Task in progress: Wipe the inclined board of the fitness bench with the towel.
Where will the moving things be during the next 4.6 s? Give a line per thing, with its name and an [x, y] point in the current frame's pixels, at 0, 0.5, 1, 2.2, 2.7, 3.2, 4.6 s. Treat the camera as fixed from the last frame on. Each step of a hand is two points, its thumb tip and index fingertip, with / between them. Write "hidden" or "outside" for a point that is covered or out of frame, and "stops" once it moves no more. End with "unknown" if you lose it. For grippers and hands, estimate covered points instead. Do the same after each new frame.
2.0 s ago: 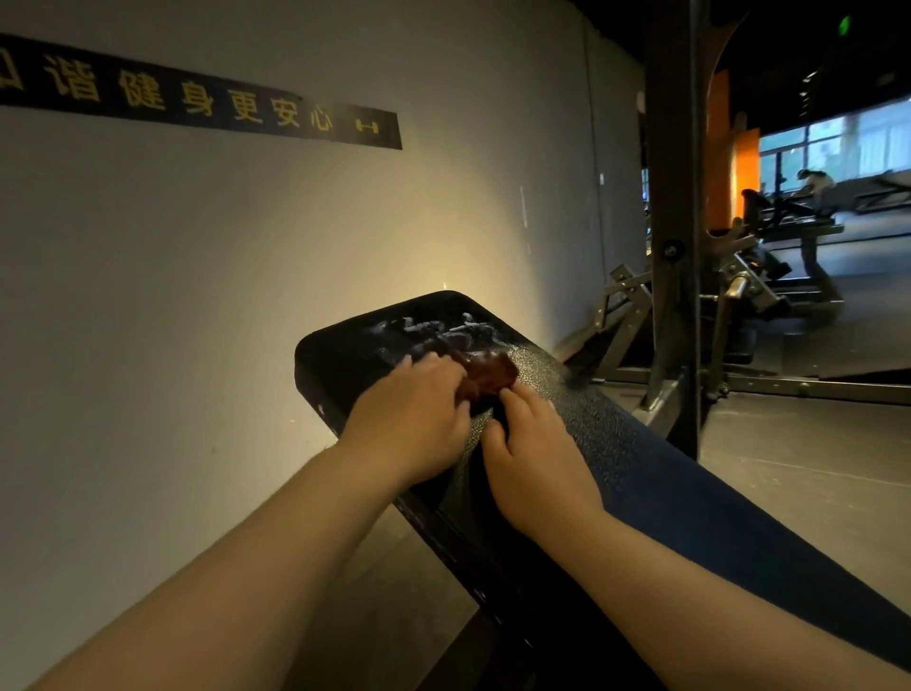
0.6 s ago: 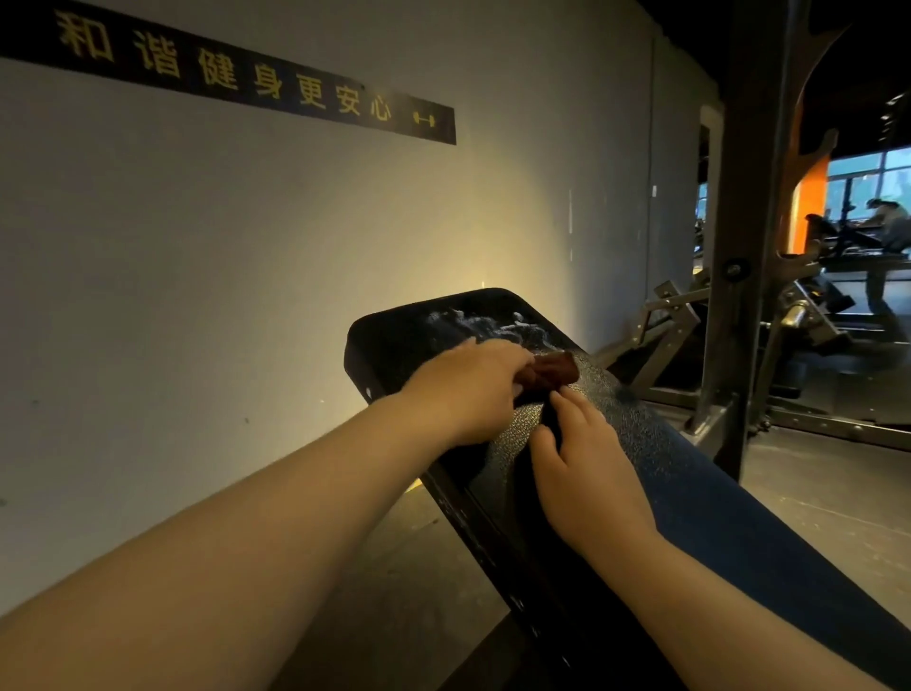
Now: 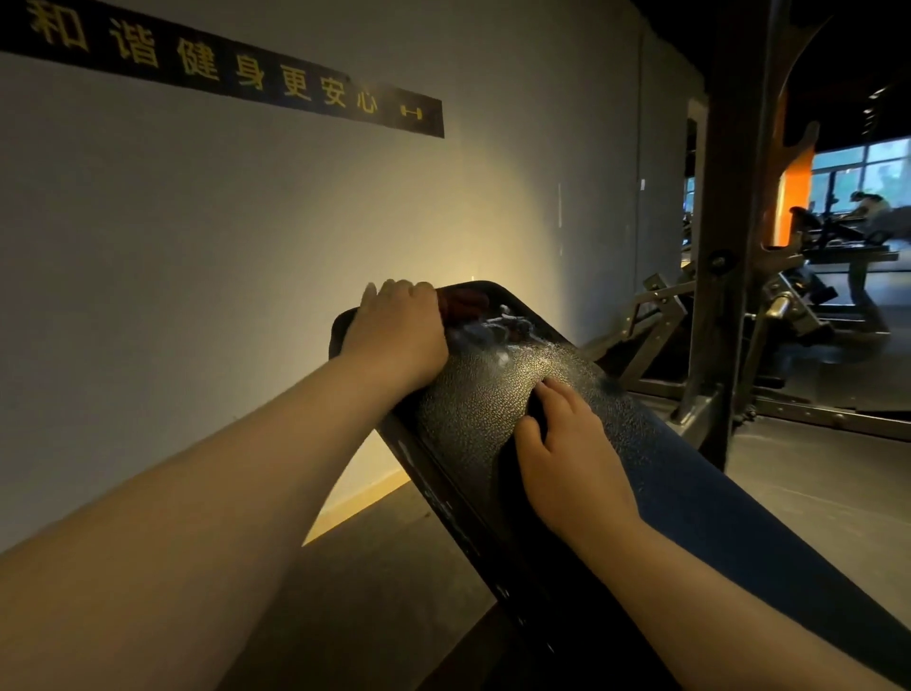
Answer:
dark red towel: [460, 305] [477, 324] [488, 384] [469, 345] [506, 336] [538, 340] [521, 350]
left hand: [429, 322]/[429, 307] [445, 342]/[451, 314] [441, 346]/[457, 313] [451, 347]/[446, 317] [480, 358]/[466, 320] [468, 358]/[463, 321] [472, 362]/[486, 340]
right hand: [527, 410]/[535, 370] [528, 411]/[538, 369] [510, 390]/[508, 342] [481, 396]/[461, 365] [517, 366]/[515, 363] [540, 367]/[529, 346] [521, 375]/[509, 354]

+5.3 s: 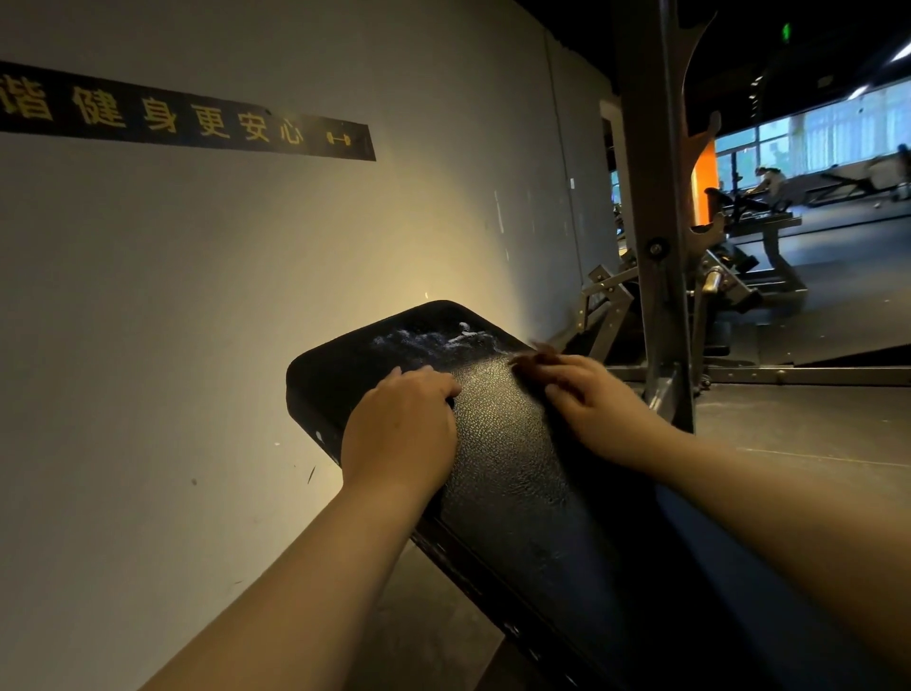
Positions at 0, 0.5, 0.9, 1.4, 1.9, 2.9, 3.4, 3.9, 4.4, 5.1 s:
dark red towel: [535, 365] [524, 365] [497, 372] [492, 419] [528, 501] [644, 503] [648, 516] [578, 471] [499, 420] [448, 406]
left hand: [437, 393]/[459, 377] [437, 390]/[455, 374] [431, 386]/[442, 374] [422, 393]/[432, 378] [438, 413]/[438, 369] [515, 494]/[518, 448] [643, 568]/[619, 481] [554, 478]/[547, 427] [479, 432]/[468, 387] [376, 396]/[379, 354]
right hand: [545, 391]/[530, 368] [529, 385]/[520, 371] [506, 395]/[493, 370] [502, 460]/[483, 420] [563, 564]/[521, 510] [659, 530]/[622, 491] [710, 540]/[681, 483] [671, 571]/[640, 506] [659, 577]/[624, 526] [449, 450]/[449, 383]

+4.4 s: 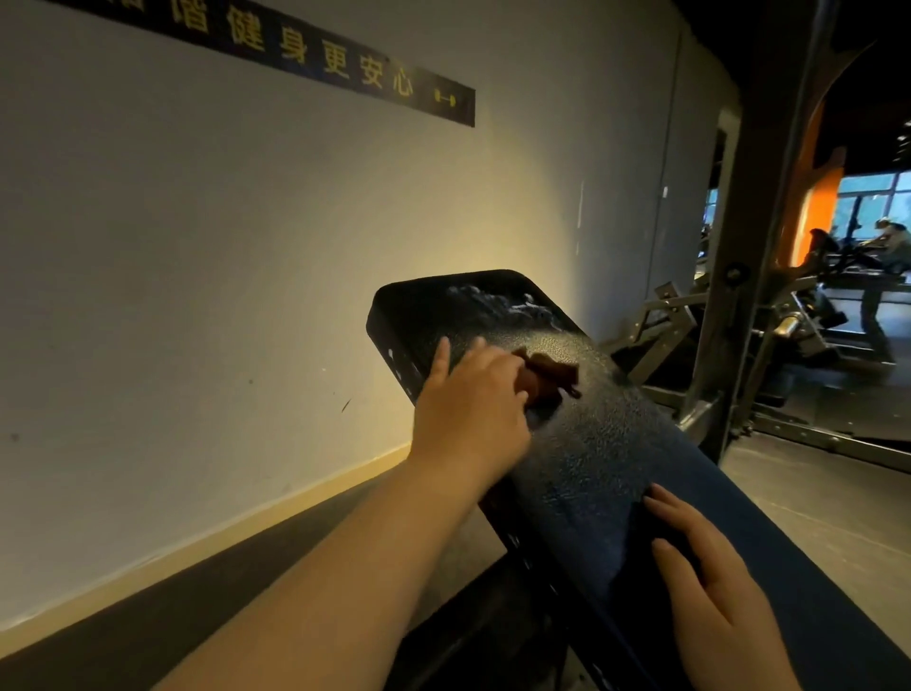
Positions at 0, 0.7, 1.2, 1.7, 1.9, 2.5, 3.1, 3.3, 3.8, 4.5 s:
dark red towel: [545, 378] [504, 355] [490, 340] [509, 306] [455, 326] [465, 294] [452, 296] [478, 296] [465, 272] [468, 271]
left hand: [526, 382]/[525, 344] [447, 331]/[456, 298] [452, 316]/[447, 285] [447, 313]/[442, 274] [420, 295]/[411, 267] [429, 289]/[423, 265] [422, 286]/[422, 269] [428, 298]/[424, 274] [425, 290]/[425, 266] [419, 290]/[419, 262]
right hand: [648, 540]/[630, 491] [497, 390]/[509, 337] [510, 364]/[500, 333] [517, 323]/[515, 297] [474, 358]/[451, 316] [483, 315]/[472, 285] [464, 342]/[441, 308] [497, 318]/[479, 289] [467, 304]/[449, 278] [483, 297]/[462, 274]

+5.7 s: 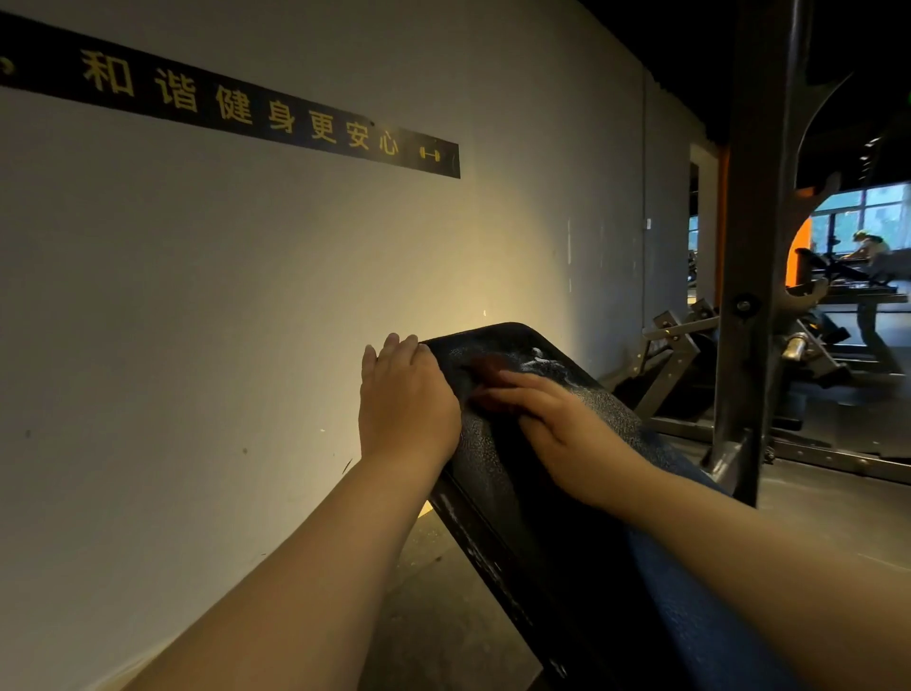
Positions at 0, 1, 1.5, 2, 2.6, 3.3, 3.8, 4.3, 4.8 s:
dark red towel: [491, 380] [506, 419] [535, 442] [471, 369] [549, 390] [484, 331] [528, 352] [557, 368] [556, 367]
left hand: [422, 365]/[417, 331] [482, 427]/[465, 378] [602, 485]/[556, 408] [494, 398]/[470, 357] [542, 410]/[526, 358] [489, 373]/[478, 348] [532, 391]/[520, 353] [544, 394]/[536, 373] [535, 383]/[528, 360]
right hand: [525, 415]/[488, 386] [519, 476]/[488, 429] [575, 450]/[523, 446] [570, 498]/[565, 438] [572, 423]/[578, 386] [574, 424]/[581, 388] [570, 401]/[572, 397] [575, 407]/[573, 410] [570, 408]/[572, 409]

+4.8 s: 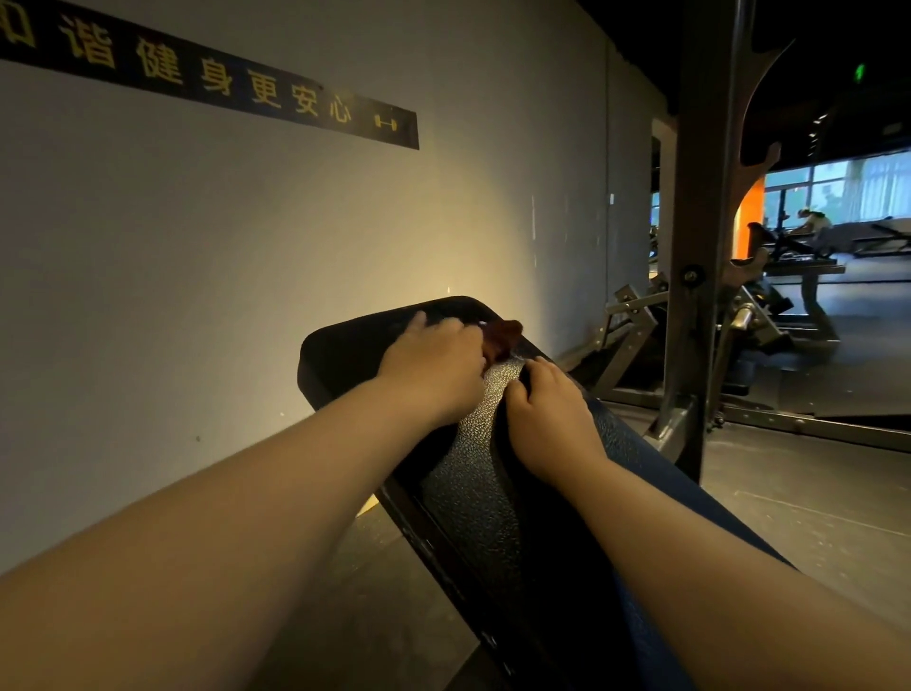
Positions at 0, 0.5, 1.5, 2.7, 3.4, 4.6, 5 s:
dark red towel: [498, 339] [429, 296] [484, 310] [483, 299] [519, 332] [509, 336] [456, 314]
left hand: [476, 356]/[471, 333] [425, 337]/[417, 317] [485, 351]/[477, 330] [473, 337]/[468, 315] [492, 349]/[491, 330] [501, 372]/[495, 341] [458, 363]/[453, 334]
right hand: [512, 379]/[517, 382] [507, 370]/[524, 345] [522, 371]/[528, 343] [526, 372]/[529, 343] [527, 371]/[525, 346] [531, 375]/[523, 354] [530, 375]/[526, 354]

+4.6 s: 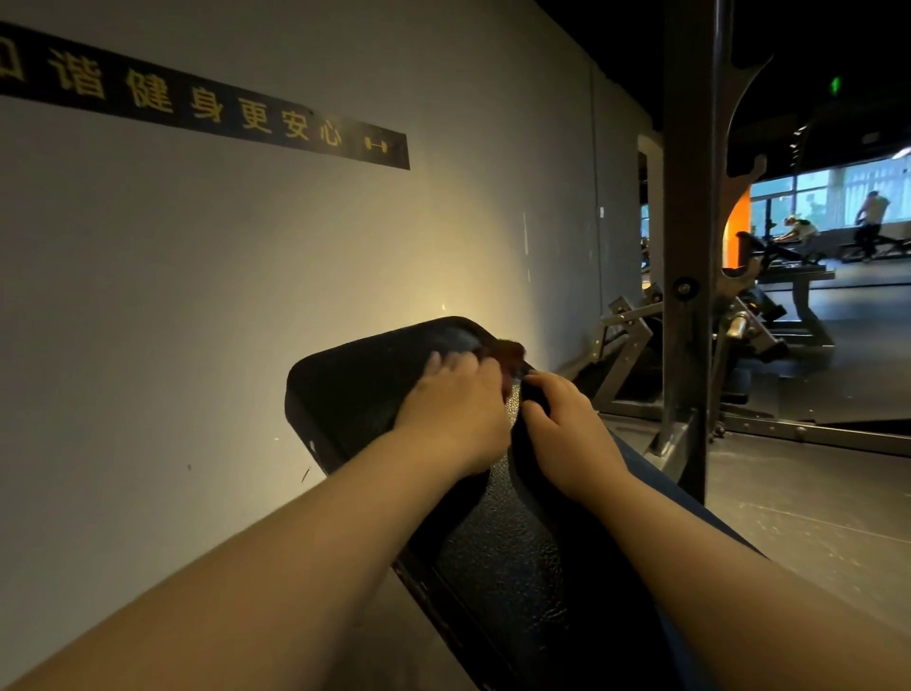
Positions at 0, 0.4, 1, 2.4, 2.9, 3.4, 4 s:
dark red towel: [503, 358] [447, 337] [500, 399] [519, 379] [487, 404] [472, 388] [511, 359]
left hand: [496, 395]/[488, 362] [451, 387]/[445, 357] [482, 424]/[484, 370] [444, 399]/[444, 365] [417, 381]/[418, 353] [436, 383]/[430, 357] [440, 386]/[433, 364]
right hand: [527, 397]/[518, 375] [526, 397]/[520, 375] [529, 402]/[518, 376] [521, 415]/[512, 386] [495, 441]/[490, 418] [488, 432]/[473, 385] [521, 384]/[512, 357]

